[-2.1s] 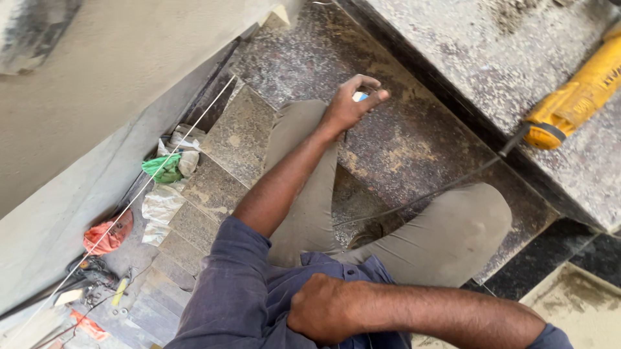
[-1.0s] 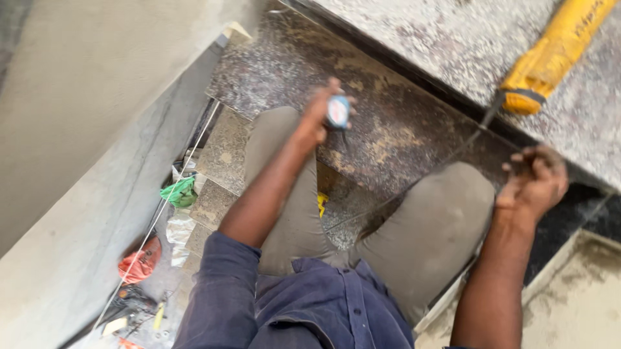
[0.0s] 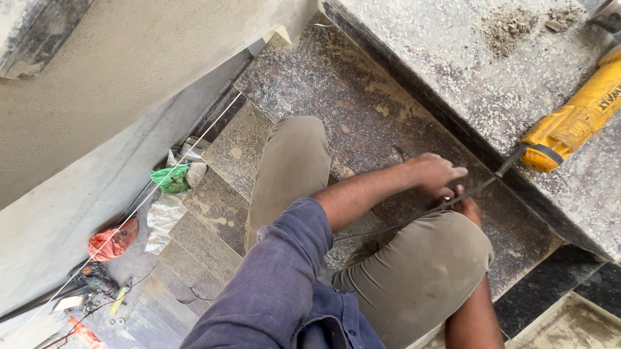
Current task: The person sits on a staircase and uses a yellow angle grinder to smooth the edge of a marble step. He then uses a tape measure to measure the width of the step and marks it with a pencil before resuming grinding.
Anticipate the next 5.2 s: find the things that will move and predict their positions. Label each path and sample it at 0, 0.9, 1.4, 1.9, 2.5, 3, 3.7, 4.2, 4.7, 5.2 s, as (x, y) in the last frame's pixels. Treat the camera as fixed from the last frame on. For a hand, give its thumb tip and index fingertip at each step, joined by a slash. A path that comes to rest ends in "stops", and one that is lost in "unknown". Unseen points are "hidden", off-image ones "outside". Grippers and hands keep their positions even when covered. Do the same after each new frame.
blue tape measure with white blade: (444, 184) (378, 143) (337, 115) (281, 91) (311, 129) (319, 132) (317, 132) (281, 93) (321, 126) (318, 130)
short white marking pencil: hidden hidden hidden hidden hidden hidden hidden hidden (275, 84) (247, 114)
left hand: (450, 191)/(461, 170) (372, 130)/(365, 137) (331, 109)/(329, 110) (280, 89)/(274, 84) (225, 51)/(221, 51) (195, 94)/(193, 93) (211, 76)/(207, 75) (219, 56)/(214, 54) (203, 76)/(198, 72) (209, 58)/(202, 53)
right hand: (465, 189)/(452, 194) (505, 264)/(468, 236) (454, 241)/(429, 231) (441, 236)/(425, 227) (428, 238)/(421, 231) (423, 238)/(420, 232) (457, 210)/(465, 200) (292, 101)/(292, 93) (273, 84)/(275, 81) (256, 110)/(254, 112)

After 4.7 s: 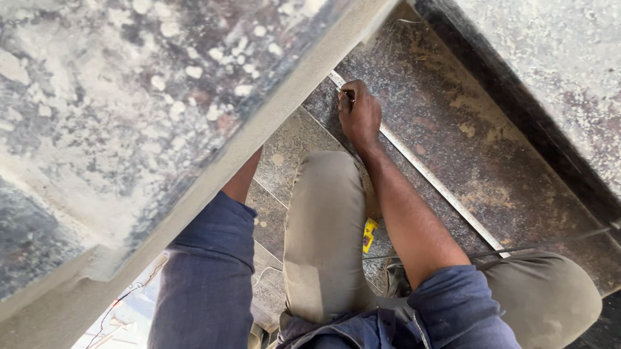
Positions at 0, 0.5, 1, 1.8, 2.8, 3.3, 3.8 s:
blue tape measure with white blade: (408, 155) (404, 160) (381, 145) (262, 133) (459, 197) (562, 243) (544, 230)
short white marking pencil: (346, 94) (314, 135) hidden hidden outside outside outside
left hand: (262, 92)/(253, 83) (268, 67)/(257, 57) (270, 51)/(258, 39) (253, 137)/(249, 134) (446, 195)/(436, 179) (515, 167)/(531, 130) (412, 182)/(428, 147)
right hand: (343, 93)/(346, 90) (325, 131)/(322, 133) (410, 181)/(404, 174) (522, 129)/(512, 125) outside/(619, 259) outside outside

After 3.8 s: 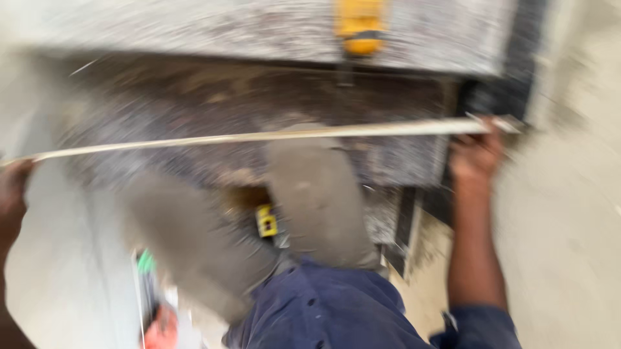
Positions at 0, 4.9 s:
blue tape measure with white blade: (252, 137) (266, 124)
left hand: (74, 208)/(36, 188) (34, 181)/(28, 156)

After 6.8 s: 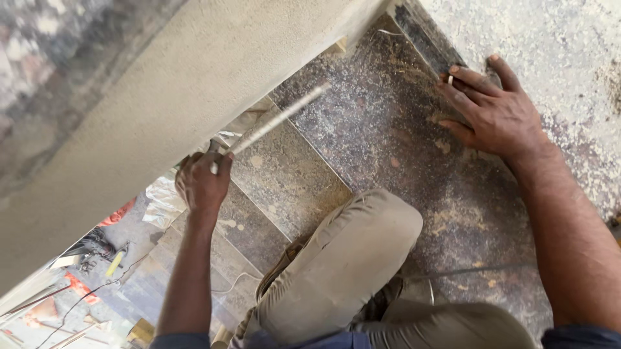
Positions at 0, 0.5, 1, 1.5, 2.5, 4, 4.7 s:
blue tape measure with white blade: (221, 155) (252, 138) (290, 119) (302, 97) (315, 87) (294, 101) (293, 101)
short white marking pencil: (450, 80) (441, 64) (477, 48) (483, 51) (383, 4) (377, 36) (374, 55)
left hand: (229, 154)/(221, 159) (255, 141)/(243, 149) (297, 122)/(278, 133) (299, 102)/(293, 111) (301, 99)/(302, 101) (299, 106)/(282, 116) (302, 106)/(280, 112)
right hand: (444, 127)/(443, 80) (435, 118)/(435, 69) (473, 107)/(466, 54) (479, 98)/(470, 61) (388, 28)/(376, 12) (385, 36)/(374, 27) (387, 55)/(370, 51)

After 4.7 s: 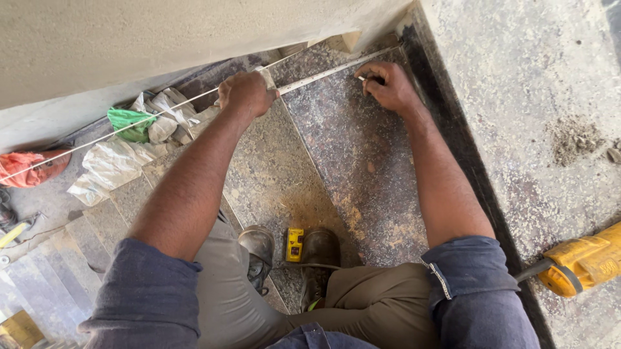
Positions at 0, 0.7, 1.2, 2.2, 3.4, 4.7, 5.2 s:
short white marking pencil: (361, 79) (360, 78) (353, 74) (354, 68) (353, 71) (354, 70) (372, 56)
right hand: (372, 84)/(358, 74) (368, 84)/(356, 74) (362, 76)/(360, 72) (361, 68)/(360, 66) (359, 72)/(359, 69) (359, 72)/(360, 68) (378, 58)/(374, 53)

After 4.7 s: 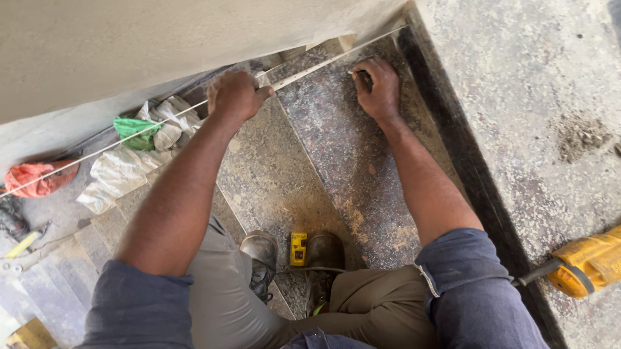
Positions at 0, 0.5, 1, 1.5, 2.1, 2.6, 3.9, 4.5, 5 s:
blue tape measure with white blade: (266, 87) (269, 88) (265, 83) (260, 86) (255, 92) (277, 94) (252, 118) (254, 116) (250, 108)
short white marking pencil: (350, 72) (368, 58) hidden hidden hidden hidden hidden hidden hidden
left hand: (274, 96)/(248, 106) (274, 95)/(257, 101) (269, 91)/(248, 96) (270, 101)/(242, 100) (256, 101)/(231, 108) (289, 103)/(266, 105) (258, 124)/(233, 131) (260, 122)/(237, 129) (254, 117)/(230, 124)
right hand: (356, 74)/(357, 70) (375, 59)/(370, 54) (397, 36)/(388, 38) (402, 30)/(394, 34) (406, 28)/(396, 33) (359, 56)/(357, 56) (377, 59)/(370, 63) (377, 58)/(373, 60) (382, 57)/(377, 59)

